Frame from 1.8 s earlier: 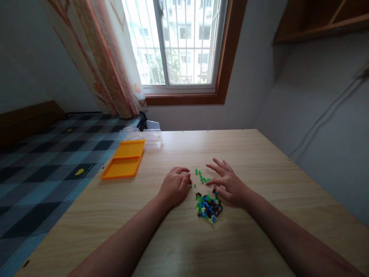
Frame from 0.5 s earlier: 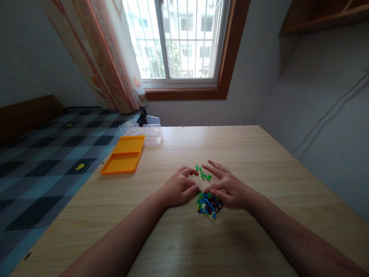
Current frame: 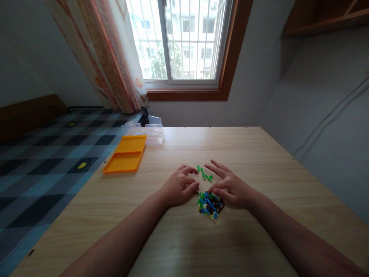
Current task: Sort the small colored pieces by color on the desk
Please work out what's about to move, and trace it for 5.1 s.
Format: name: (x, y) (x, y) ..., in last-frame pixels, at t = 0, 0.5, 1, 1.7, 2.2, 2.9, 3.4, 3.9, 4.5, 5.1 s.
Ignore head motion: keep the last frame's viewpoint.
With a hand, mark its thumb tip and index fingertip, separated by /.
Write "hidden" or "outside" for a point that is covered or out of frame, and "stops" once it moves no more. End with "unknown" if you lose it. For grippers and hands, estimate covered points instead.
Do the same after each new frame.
left hand: (198, 185)/(197, 193) (198, 186)/(197, 195) (190, 176)/(191, 180) (192, 181)/(195, 180) (188, 182)/(193, 188) (191, 187)/(201, 192) (189, 185)/(194, 191) (192, 191)/(202, 197) (192, 190)/(203, 197) (189, 186)/(200, 187)
right hand: (213, 193)/(208, 194) (214, 191)/(210, 192) (217, 180)/(209, 180) (212, 192)/(205, 190) (213, 193)/(208, 194) (209, 199)/(201, 196) (211, 190)/(204, 190) (213, 192)/(209, 195) (212, 191)/(205, 190) (212, 189)/(203, 187)

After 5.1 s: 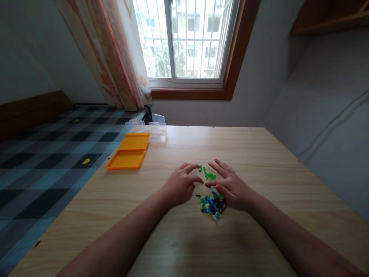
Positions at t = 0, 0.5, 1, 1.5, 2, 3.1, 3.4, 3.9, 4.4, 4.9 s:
small blue brick: hidden hidden hidden hidden (222, 191) (225, 191) (228, 194) (232, 197) stops
left hand: (191, 184)/(203, 186) (191, 189)/(200, 198) (191, 189)/(198, 198) (190, 192)/(195, 201) (188, 185)/(192, 193) (187, 183)/(192, 190) stops
right hand: (215, 189)/(206, 186) (216, 185)/(209, 186) (217, 184)/(215, 190) (218, 184)/(211, 187) (222, 183)/(219, 188) (230, 186)/(219, 193) (233, 188)/(224, 195) (229, 189)/(223, 193) (230, 191)/(226, 194) (222, 193)/(227, 192)

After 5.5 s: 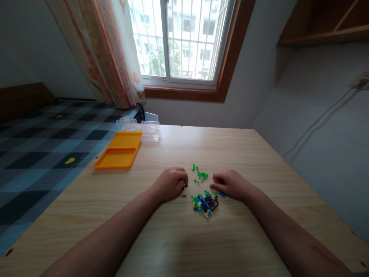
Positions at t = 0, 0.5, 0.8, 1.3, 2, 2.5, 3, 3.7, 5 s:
left hand: (181, 182)/(186, 188) (182, 182)/(186, 188) (181, 182)/(186, 188) (182, 182)/(186, 188) (194, 194)/(208, 193) (192, 192)/(206, 191) (192, 192)/(207, 188) (192, 193)/(207, 191) (205, 194)/(209, 194)
right hand: (211, 186)/(220, 187) (218, 193)/(224, 189) (215, 189)/(222, 188) (215, 190)/(221, 189) (213, 192)/(220, 189) (214, 191)/(220, 189) (216, 187)/(222, 188) (215, 187)/(219, 188) (213, 172)/(215, 174)

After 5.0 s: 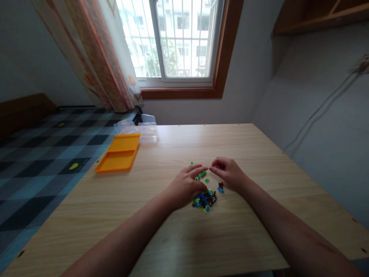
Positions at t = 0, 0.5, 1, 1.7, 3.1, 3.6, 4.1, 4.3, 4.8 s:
left hand: (203, 191)/(207, 190) (197, 181)/(199, 181) (196, 179)/(198, 180) (196, 183)/(198, 183) (192, 182)/(193, 183) (190, 190)/(189, 193) (193, 205)/(193, 202) (193, 205)/(193, 203) (190, 202)/(191, 204)
right hand: (209, 168)/(212, 171) (212, 183)/(212, 184) (209, 186)/(210, 187) (216, 190)/(217, 198) (211, 189)/(202, 191) (210, 194)/(197, 195) (213, 191)/(199, 195) (211, 188)/(199, 189) (211, 185)/(199, 188)

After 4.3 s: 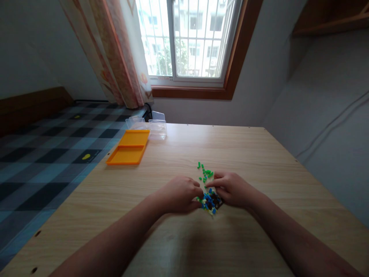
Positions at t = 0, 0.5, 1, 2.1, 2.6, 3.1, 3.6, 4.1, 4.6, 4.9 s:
left hand: (200, 205)/(199, 203) (197, 202)/(197, 204) (197, 199)/(199, 199) (191, 191)/(199, 193) (192, 195)/(200, 198) (193, 195)/(197, 198) (195, 197)/(199, 200) (194, 197)/(195, 200) (194, 192)/(193, 195) (193, 191)/(194, 195)
right hand: (218, 189)/(205, 189) (218, 187)/(206, 188) (220, 191)/(207, 194) (219, 198)/(203, 200) (220, 194)/(206, 196) (214, 191)/(206, 193) (212, 194)/(206, 196) (222, 186)/(217, 189) (224, 190)/(216, 192) (222, 195)/(207, 197)

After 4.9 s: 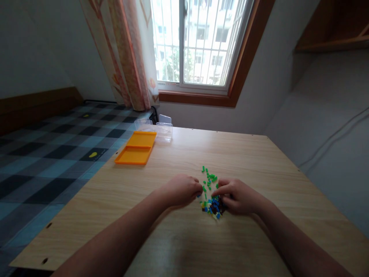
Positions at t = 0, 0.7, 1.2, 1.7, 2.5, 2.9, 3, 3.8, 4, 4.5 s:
left hand: (198, 193)/(198, 197) (198, 194)/(207, 197) (196, 190)/(203, 192) (196, 189)/(202, 187) (200, 192)/(212, 195) (200, 190)/(212, 190) (203, 192)/(214, 192) (199, 190)/(213, 187) (199, 190)/(212, 189) (203, 197)/(221, 197)
right hand: (226, 199)/(212, 200) (226, 195)/(215, 199) (225, 194)/(216, 197) (226, 190)/(220, 194) (224, 183)/(212, 182) (223, 187)/(211, 185) (223, 187)/(211, 185) (225, 186)/(216, 191) (226, 188)/(221, 195) (228, 188)/(218, 192)

